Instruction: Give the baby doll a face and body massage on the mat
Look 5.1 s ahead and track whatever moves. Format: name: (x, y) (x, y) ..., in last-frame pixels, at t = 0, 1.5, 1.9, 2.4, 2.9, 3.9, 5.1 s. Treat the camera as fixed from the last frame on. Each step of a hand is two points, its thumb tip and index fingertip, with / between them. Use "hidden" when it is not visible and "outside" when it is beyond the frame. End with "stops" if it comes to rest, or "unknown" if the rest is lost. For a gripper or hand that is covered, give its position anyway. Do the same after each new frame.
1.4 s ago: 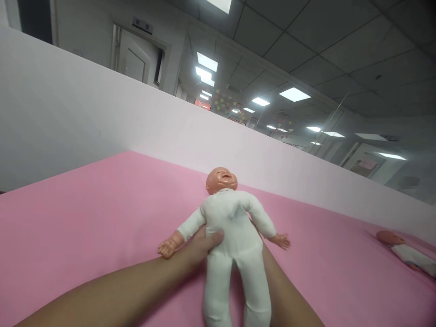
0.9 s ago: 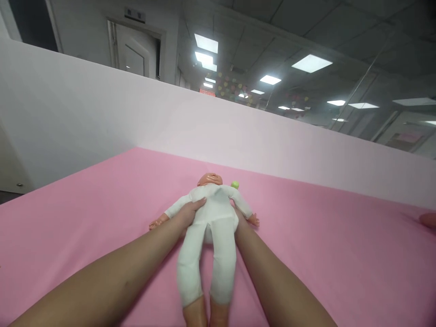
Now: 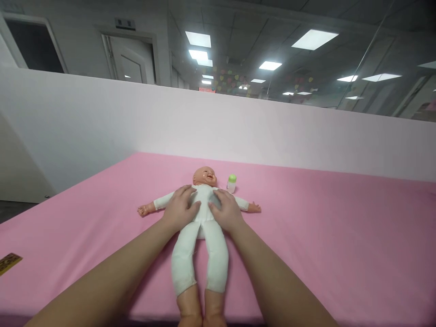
baby doll in white bodysuit: (203, 209) (202, 218) (203, 221) (201, 224) (202, 227) (206, 227) (207, 227)
left hand: (198, 201)/(196, 191) (202, 187)/(197, 174) (200, 175)/(198, 183) (202, 180)/(201, 172) unknown
right hand: (211, 203)/(214, 192) (208, 185)/(214, 181) (216, 178)/(215, 183) (212, 183)/(214, 173) (210, 178)/(212, 175) stops

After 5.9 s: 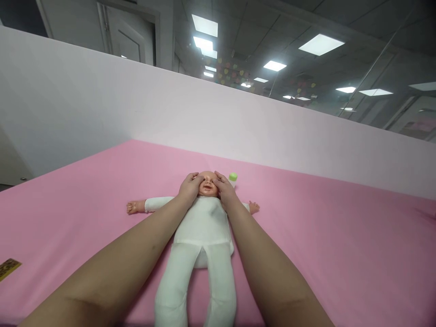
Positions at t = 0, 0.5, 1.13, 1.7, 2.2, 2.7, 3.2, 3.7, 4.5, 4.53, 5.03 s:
left hand: (203, 176)/(200, 174) (205, 177)/(201, 173) (200, 175)/(200, 172) (205, 178)/(201, 172) (203, 175)/(202, 173) (207, 178)/(202, 173) (204, 176)/(203, 172) (208, 179)/(203, 173) (208, 186)/(201, 172) (209, 188)/(201, 172) (207, 185)/(204, 177)
right hand: (214, 179)/(216, 172) (211, 177)/(214, 173) (213, 180)/(215, 172) (211, 177)/(214, 173) (214, 180)/(215, 172) (214, 177)/(216, 173) (216, 179)/(216, 172) (211, 178)/(216, 173) (210, 193)/(219, 171) (210, 195)/(219, 171) (210, 188)/(219, 172)

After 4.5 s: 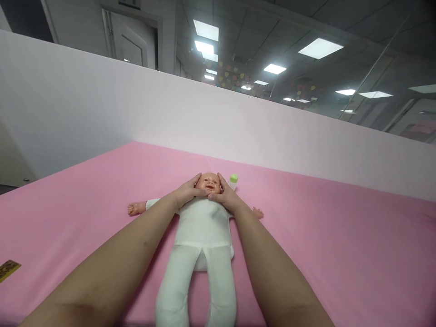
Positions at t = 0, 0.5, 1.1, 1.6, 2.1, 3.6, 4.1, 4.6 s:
left hand: (209, 191)/(201, 174) (207, 187)/(204, 179) (201, 179)/(200, 178) (206, 188)/(202, 179) (200, 178)/(203, 179) (206, 186)/(200, 179) (206, 186)/(203, 179) (204, 180)/(203, 178)
right hand: (210, 197)/(219, 173) (210, 190)/(220, 174) (217, 182)/(217, 175) (209, 189)/(217, 175) (216, 182)/(215, 175) (208, 187)/(216, 174) (211, 188)/(217, 175) (213, 184)/(216, 174)

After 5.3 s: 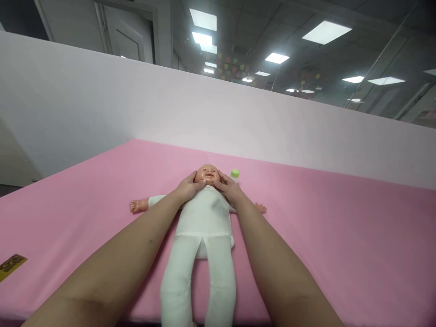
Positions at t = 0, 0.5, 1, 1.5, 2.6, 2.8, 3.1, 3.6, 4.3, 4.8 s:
baby doll in white bodysuit: (205, 220) (205, 220) (204, 220) (203, 219) (204, 214) (202, 210) stops
left hand: (208, 180)/(204, 173) (208, 177)/(205, 173) (208, 181)/(203, 173) (205, 176)/(204, 174) (205, 178)/(196, 173) (203, 178)/(196, 181) (203, 181)/(202, 182) (222, 171)/(222, 172) (232, 163)/(232, 171) (198, 169)/(206, 171)
right hand: (215, 182)/(218, 170) (213, 180)/(218, 170) (213, 182)/(219, 170) (216, 177)/(216, 171) (214, 180)/(216, 176) (215, 181)/(218, 181) (210, 185)/(208, 181) (232, 182)/(233, 169) stops

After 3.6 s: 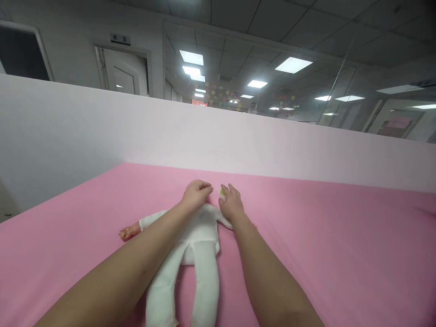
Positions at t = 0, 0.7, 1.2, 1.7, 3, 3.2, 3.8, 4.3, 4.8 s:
left hand: (209, 189)/(210, 190) (220, 180)/(220, 187) (186, 189)/(194, 190) (156, 192)/(175, 193) (145, 190)/(169, 191) (156, 194)/(177, 195) (169, 205)/(173, 195) (168, 210)/(175, 197) (166, 210)/(174, 195)
right hand: (221, 199)/(222, 185) (221, 195)/(222, 186) (222, 197)/(222, 184) (145, 243)/(158, 207) (123, 274)/(142, 213) (141, 250)/(156, 207) (139, 257)/(158, 211) (147, 247)/(159, 210) (146, 249)/(160, 209)

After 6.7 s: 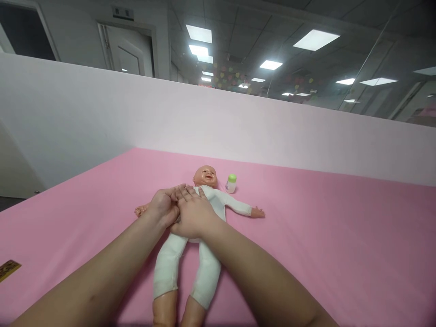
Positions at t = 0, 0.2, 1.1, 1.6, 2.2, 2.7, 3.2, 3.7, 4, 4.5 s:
left hand: (179, 196)/(182, 184) (176, 193)/(180, 181) (194, 205)/(199, 192) (196, 204)/(200, 195) (202, 221)/(213, 222) (209, 206)/(208, 190) (197, 196)/(196, 186) (204, 203)/(204, 191) (205, 202)/(204, 191) (198, 203)/(204, 202)
right hand: (170, 225)/(176, 191) (171, 219)/(180, 192) (201, 234)/(195, 212) (216, 201)/(218, 192) (218, 204)/(219, 193) (216, 210)/(217, 194) (216, 217)/(210, 203) (205, 225)/(199, 207) (212, 208)/(214, 193) (220, 203)/(220, 192)

